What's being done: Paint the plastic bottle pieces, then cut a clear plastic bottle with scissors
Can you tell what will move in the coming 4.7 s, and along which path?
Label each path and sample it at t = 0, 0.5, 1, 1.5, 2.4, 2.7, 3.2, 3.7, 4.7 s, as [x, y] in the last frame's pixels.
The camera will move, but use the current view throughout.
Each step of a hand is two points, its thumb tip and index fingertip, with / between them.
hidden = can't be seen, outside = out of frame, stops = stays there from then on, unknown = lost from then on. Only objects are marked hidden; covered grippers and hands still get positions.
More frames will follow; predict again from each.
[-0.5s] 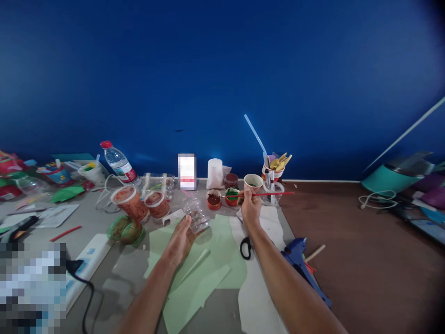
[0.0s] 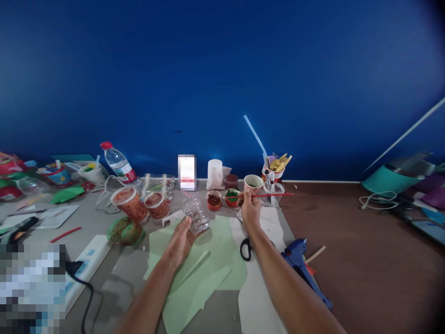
right hand: [247, 187]/[239, 196] [248, 188]/[239, 196] [250, 187]/[241, 196] [254, 187]/[244, 196] [245, 190]/[237, 195] [237, 194]/[232, 196] [243, 190]/[234, 195] [235, 194]/[230, 199] [252, 185]/[245, 194]

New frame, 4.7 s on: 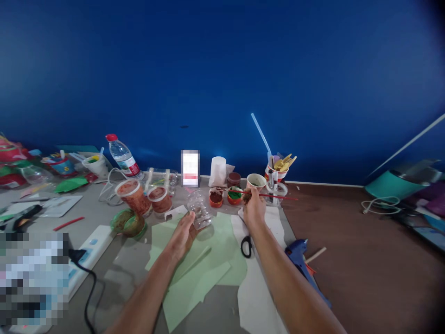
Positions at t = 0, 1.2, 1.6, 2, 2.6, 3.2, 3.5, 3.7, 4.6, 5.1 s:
red paintbrush: [259, 195] [240, 194] [238, 194] [239, 194] [239, 194] [238, 194] stops
left hand: [196, 210]/[201, 209] [194, 210]/[199, 209] [191, 209]/[198, 208] [191, 209]/[198, 206] [189, 209]/[200, 208] [187, 209]/[199, 208] [184, 208]/[201, 209] stops
right hand: [255, 183]/[248, 192] [237, 190]/[236, 194] stops

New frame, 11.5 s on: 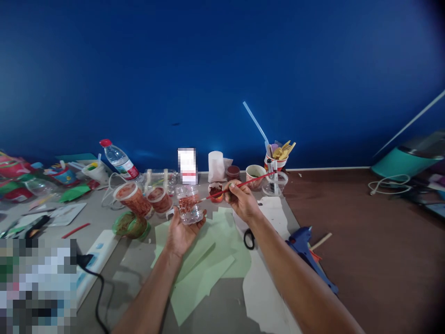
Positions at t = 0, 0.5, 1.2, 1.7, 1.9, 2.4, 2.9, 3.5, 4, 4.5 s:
red paintbrush: [236, 186] [238, 186] [236, 187] [246, 181] [253, 185] [212, 213] [205, 217] [211, 206] [213, 199] [210, 202]
left hand: [178, 203]/[193, 203] [178, 204]/[193, 203] [178, 204]/[194, 204] [179, 205]/[195, 206] [179, 205]/[196, 206] [171, 209]/[187, 200] [176, 207]/[187, 201] [164, 210]/[175, 200] unknown
right hand: [230, 184]/[228, 190] [235, 182]/[233, 188] [232, 183]/[230, 189] [245, 176]/[240, 179] [237, 177]/[231, 178] [194, 220]/[200, 195] [188, 225]/[199, 194] [206, 211]/[207, 186] [215, 212]/[203, 189] [218, 212]/[197, 192]

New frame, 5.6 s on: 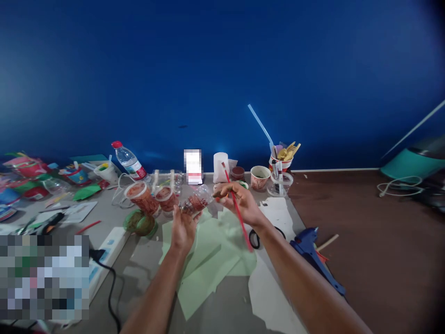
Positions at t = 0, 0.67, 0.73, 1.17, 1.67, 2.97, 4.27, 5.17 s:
red paintbrush: [237, 207] [252, 198] [251, 198] [247, 198] [247, 194] [252, 193] [256, 188] [254, 189]
left hand: [174, 203]/[188, 201] [184, 202]/[191, 200] [186, 203]/[191, 201] [191, 205]/[194, 200] [191, 206]/[193, 199] [203, 213]/[203, 201] [198, 209]/[198, 202] [190, 207]/[192, 200]
right hand: [221, 198]/[223, 196] [225, 190]/[220, 193] [225, 190]/[220, 193] [222, 193]/[214, 196] [225, 193]/[220, 197] [227, 191]/[220, 195] [232, 187]/[226, 191] [230, 188]/[225, 193]

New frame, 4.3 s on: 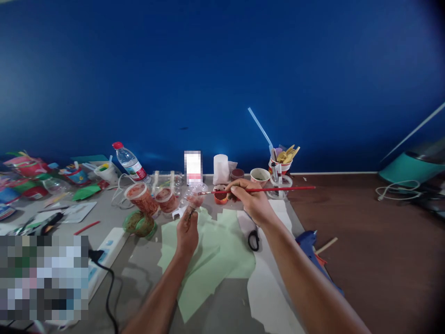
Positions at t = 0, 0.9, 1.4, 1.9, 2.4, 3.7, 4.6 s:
left hand: [198, 211]/[198, 203] [189, 208]/[192, 201] [190, 207]/[191, 200] [184, 205]/[185, 202] [184, 205]/[185, 204] [194, 207]/[195, 205] [191, 206]/[192, 207]
right hand: [232, 189]/[226, 193] [230, 190]/[225, 195] [231, 190]/[225, 193] [227, 191]/[220, 194] [234, 184]/[229, 188] [237, 187]/[232, 189] [239, 186]/[235, 189]

